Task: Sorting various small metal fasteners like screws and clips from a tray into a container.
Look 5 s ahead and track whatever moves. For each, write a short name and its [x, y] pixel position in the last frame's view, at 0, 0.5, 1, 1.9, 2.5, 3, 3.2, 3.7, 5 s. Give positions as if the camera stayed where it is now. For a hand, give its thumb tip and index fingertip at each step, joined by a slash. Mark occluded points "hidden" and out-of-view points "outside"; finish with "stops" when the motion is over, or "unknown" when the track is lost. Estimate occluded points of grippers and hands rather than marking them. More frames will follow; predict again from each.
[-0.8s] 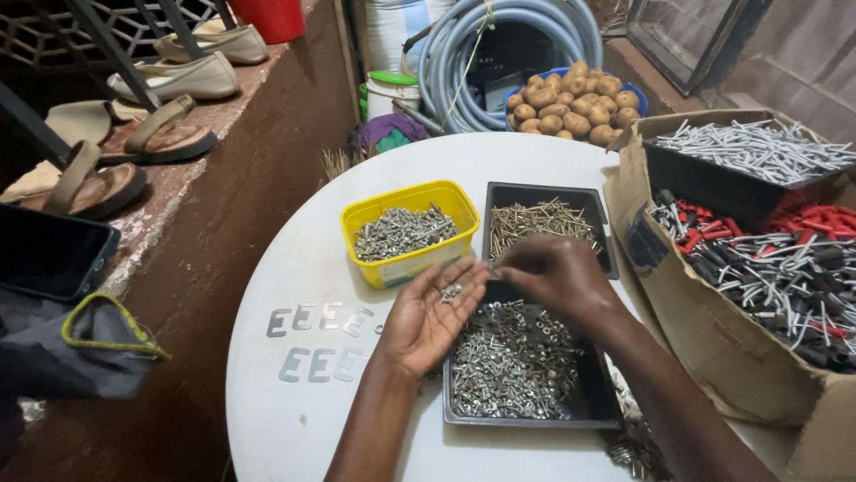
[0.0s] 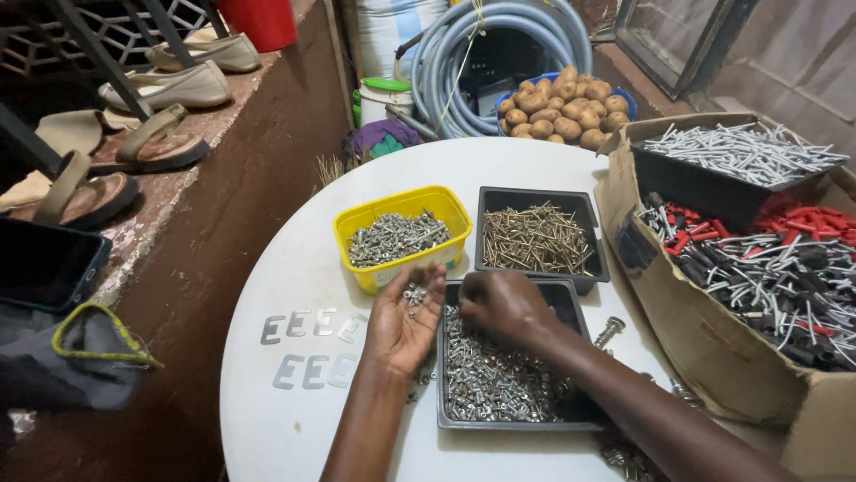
handful of small silver screws: [413, 295] [442, 311] [424, 297] [412, 300] [428, 301] [417, 299] [422, 296] [448, 307] [417, 297]
left hand: [409, 271]/[421, 268] [459, 283]/[469, 267] [429, 270]/[437, 257] [411, 270]/[421, 261] [423, 271]/[441, 263] [419, 269]/[433, 261] [418, 269]/[432, 260] [457, 281]/[469, 263] [405, 268]/[417, 260]
right hand: [450, 308]/[460, 305] [478, 285]/[478, 270] [473, 336]/[476, 331] [464, 339]/[459, 327] [485, 297]/[487, 286] [462, 333]/[463, 324] [467, 331]/[466, 321] [478, 279]/[480, 265] [465, 347]/[471, 340]

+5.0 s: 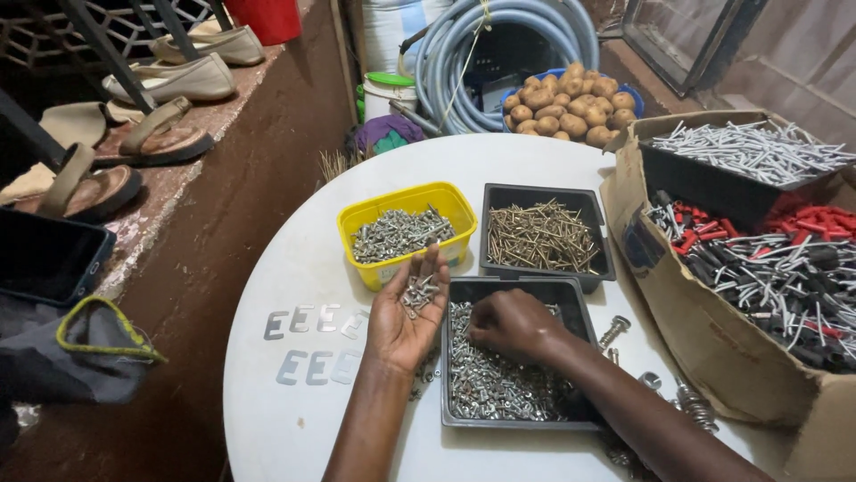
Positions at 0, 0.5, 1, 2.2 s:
handful of small silver screws: [419, 292] [460, 311] [411, 293] [408, 296]
left hand: [407, 263]/[418, 255] [456, 276]/[475, 274] [408, 264]/[421, 262] [397, 265]/[408, 270]
right hand: [466, 342]/[472, 336] [480, 299]/[479, 290] [529, 327]/[523, 321] [519, 336]/[517, 334]

